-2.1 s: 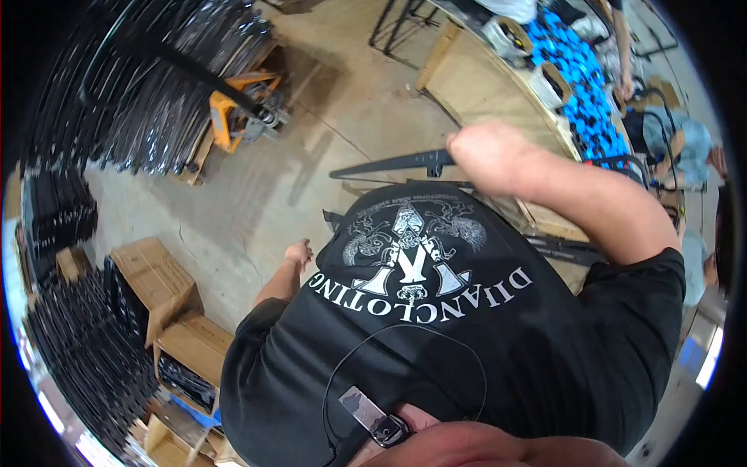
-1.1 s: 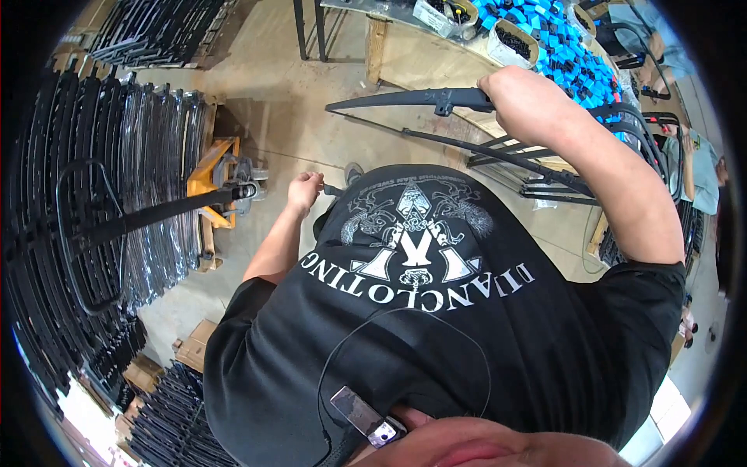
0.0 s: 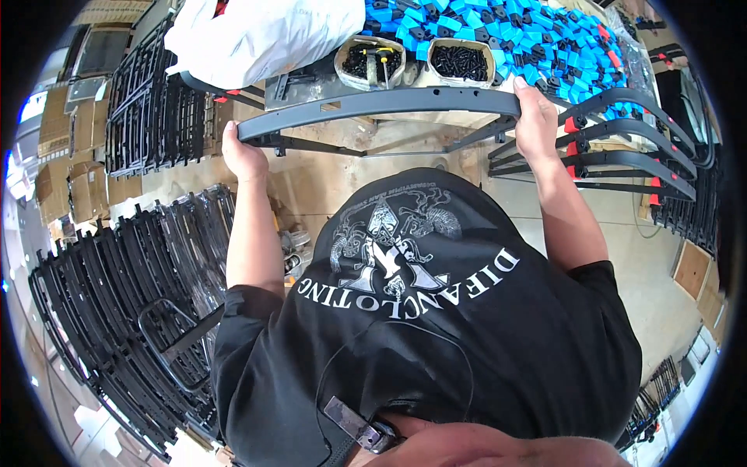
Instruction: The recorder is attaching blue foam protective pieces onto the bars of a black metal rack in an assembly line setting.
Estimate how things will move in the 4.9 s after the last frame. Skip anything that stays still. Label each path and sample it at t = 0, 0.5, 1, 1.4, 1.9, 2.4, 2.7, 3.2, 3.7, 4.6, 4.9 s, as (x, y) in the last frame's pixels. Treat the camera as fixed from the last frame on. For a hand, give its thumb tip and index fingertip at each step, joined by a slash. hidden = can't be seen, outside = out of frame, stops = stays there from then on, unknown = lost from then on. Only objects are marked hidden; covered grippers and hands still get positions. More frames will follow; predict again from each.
black U-shaped metal rack frame: (376, 103) (398, 43) (396, 42) (394, 37) stops
handful of black bolts: hidden hidden hidden hidden hidden hidden hidden (471, 97) (483, 162) hidden hidden
left hand: (227, 125)/(241, 126) (248, 67)/(260, 69) (259, 56)/(275, 59) (256, 58)/(274, 61) (315, 172)/(311, 175) (305, 184)/(301, 188) (311, 182)/(307, 186) (344, 105)/(343, 105) (382, 78)/(369, 62) (371, 65)/(369, 57) (396, 64)/(389, 59)
right hand: (517, 82)/(502, 89) (523, 34)/(515, 47) (539, 41)/(531, 50) (549, 55)/(539, 60) (445, 64)/(445, 55) (443, 59)/(443, 57) (460, 57)/(461, 54) (479, 74)/(474, 84) (484, 142)/(480, 153) (477, 144)/(475, 154) (460, 119)/(457, 129)

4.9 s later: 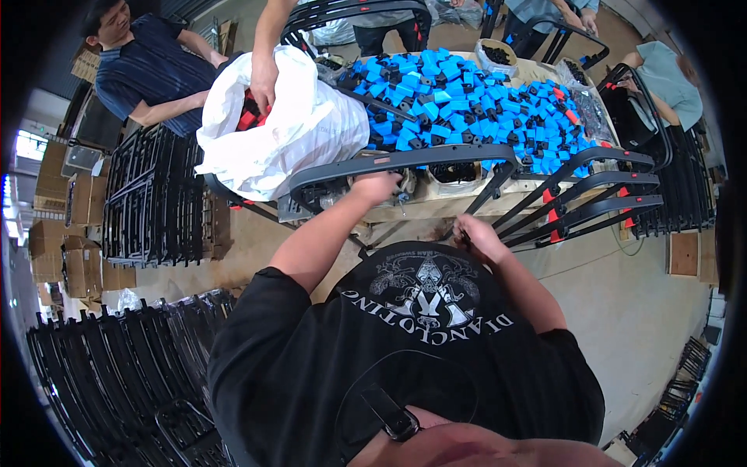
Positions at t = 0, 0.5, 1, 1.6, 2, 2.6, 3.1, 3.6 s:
red and black plastic clip: hidden hidden hidden hidden hidden hidden (243, 105) (458, 201)
red and black plastic clip: hidden hidden hidden hidden hidden hidden (260, 149) (434, 236)
handful of black bolts: hidden (453, 229) hidden hidden hidden hidden (486, 236) (476, 225)
left hand: (401, 177)/(394, 172) (373, 179)/(373, 171) (260, 114)/(256, 111) (249, 85)/(259, 73) (235, 85)/(247, 81) (266, 93)/(258, 98) (263, 109)/(262, 102) (463, 217)/(463, 195)
right hand: (459, 218)/(458, 227) (445, 201)/(448, 214) (448, 225)/(450, 239) (468, 253)/(467, 244) (467, 249)/(465, 244) (468, 249)/(466, 246) (488, 224)/(482, 221) (480, 202)/(467, 213)

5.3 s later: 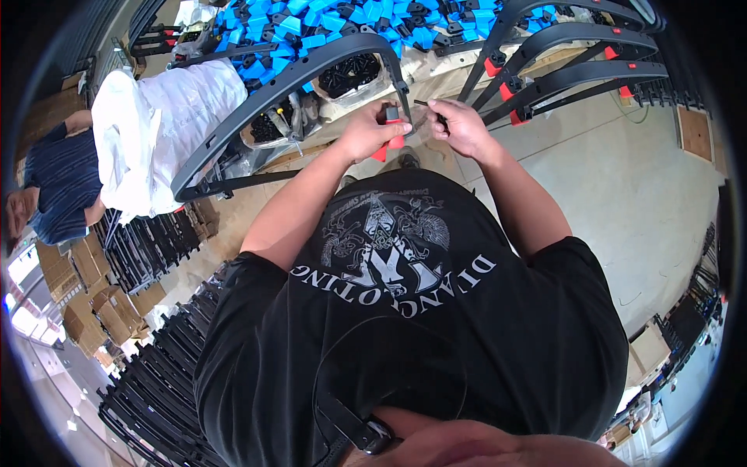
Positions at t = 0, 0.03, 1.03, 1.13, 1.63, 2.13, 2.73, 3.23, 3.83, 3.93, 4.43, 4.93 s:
red and black plastic clip: (394, 128) (398, 127) (417, 119) (414, 116) (409, 107) (411, 107) (408, 103) (404, 95) stops
red and black plastic clip: (379, 153) (383, 152) (400, 151) (398, 148) (396, 142) (390, 145) (390, 143) hidden hidden hidden (391, 131) (395, 135)
handful of black bolts: (440, 119) (442, 117) (436, 100) (436, 101) (429, 98) hidden hidden (430, 100) (416, 127) (423, 120) hidden hidden
left hand: (407, 130)/(403, 113) (409, 128)/(405, 112) (423, 118)/(419, 113) (422, 114)/(419, 109) (416, 110)/(413, 103) (411, 108)/(407, 107) (411, 103)/(406, 103) (400, 110)/(397, 102) (405, 124)/(404, 113) (402, 115)/(400, 107) (393, 90)/(397, 99) (388, 82)/(398, 100)
right hand: (429, 104)/(426, 112) (432, 101)/(427, 109) (426, 82)/(423, 93) (427, 83)/(422, 93) (415, 78)/(414, 93) (407, 73)/(406, 90) (405, 74)/(406, 94) (436, 62)/(413, 89) (410, 92)/(396, 113) (411, 96)/(404, 108) (412, 91)/(415, 87) (411, 92)/(414, 87)

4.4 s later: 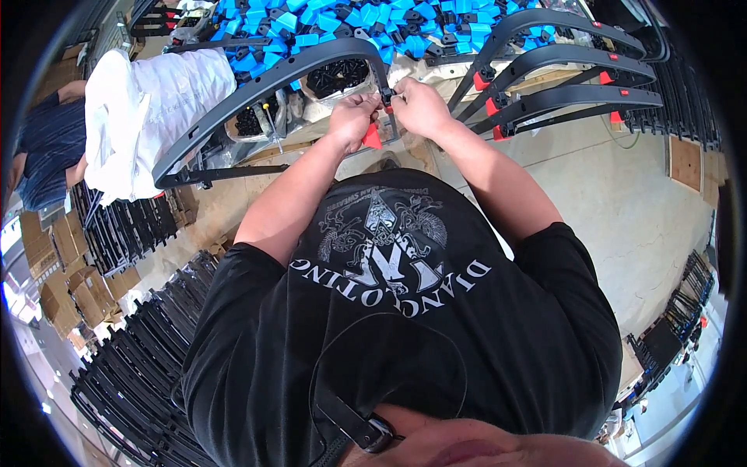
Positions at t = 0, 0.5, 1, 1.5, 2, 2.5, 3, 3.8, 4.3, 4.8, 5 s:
red and black plastic clip: (371, 137) (374, 140) (369, 132) (370, 140) (314, 163) (265, 186) (226, 208) (229, 187) stops
left hand: (377, 95)/(380, 105) (374, 88)/(381, 106) (372, 91)/(374, 99) (376, 92)/(381, 104) (377, 111)/(368, 103) (284, 168)/(285, 160) (192, 191)/(201, 192) (209, 184)/(213, 185) stops
right hand: (396, 98)/(400, 94) (395, 99)/(399, 95) (394, 99)/(398, 96) (396, 98)/(399, 95) (402, 98)/(398, 103) (299, 144)/(285, 154) (227, 225)/(236, 210) (223, 198)/(238, 184) (226, 195)/(233, 178) (226, 197)/(233, 184) (227, 198)/(233, 185)

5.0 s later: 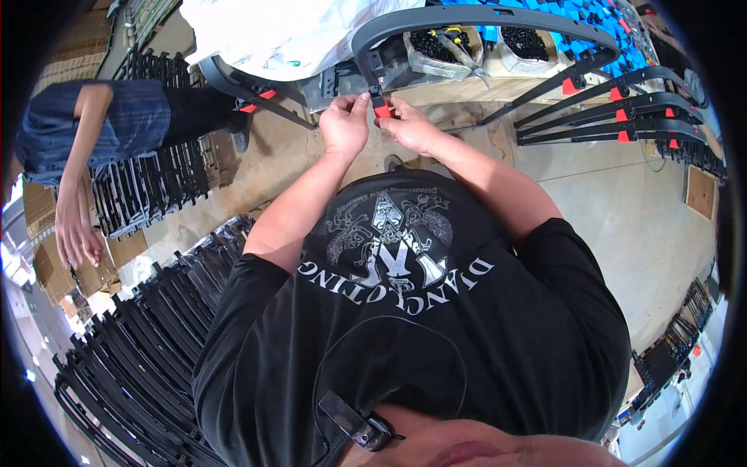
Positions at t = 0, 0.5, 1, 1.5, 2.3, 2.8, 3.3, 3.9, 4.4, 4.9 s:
left hand: (364, 95)/(363, 105) (359, 86)/(363, 101) (365, 98)/(359, 92) (383, 123)/(378, 107) (391, 117)/(387, 113) (372, 98)/(364, 106) stops
right hand: (376, 123)/(380, 113) (378, 123)/(379, 111) (380, 122)/(380, 112) (425, 83)/(398, 98) (398, 107)/(391, 108) (385, 95)/(383, 89) (380, 90)/(385, 102) (378, 84)/(381, 100) (387, 69)/(386, 96) (384, 81)/(382, 100)

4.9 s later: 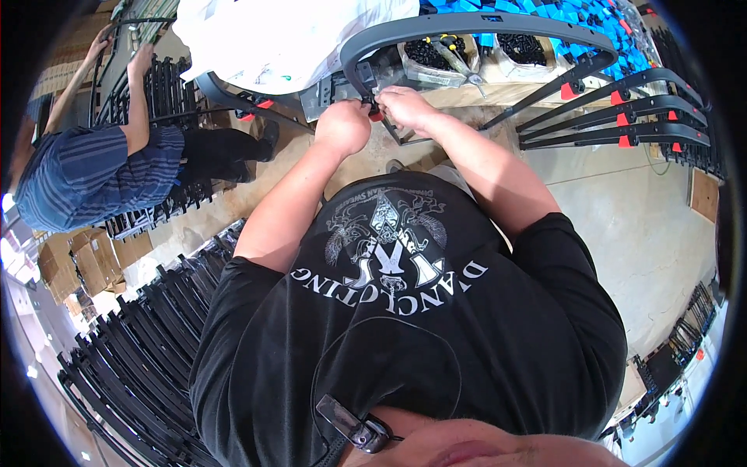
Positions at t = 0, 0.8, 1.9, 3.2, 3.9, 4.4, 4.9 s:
yellow T-handle hex key: (453, 48) hidden (411, 121) (343, 111) (348, 108) (348, 109) (341, 112)
metal ratchet wrench: (458, 63) hidden (440, 126) (450, 149) (445, 158) stops
left hand: (367, 108)/(358, 117) (367, 107)/(359, 117) (394, 119)/(397, 108) (349, 103)/(337, 106) (352, 99)/(344, 106) (352, 99)/(346, 104) (349, 104)/(340, 103)
right hand: (377, 92)/(376, 110) (431, 56)/(441, 52) (447, 143)/(441, 135) (448, 164)/(448, 164) (445, 175)/(446, 175) stops

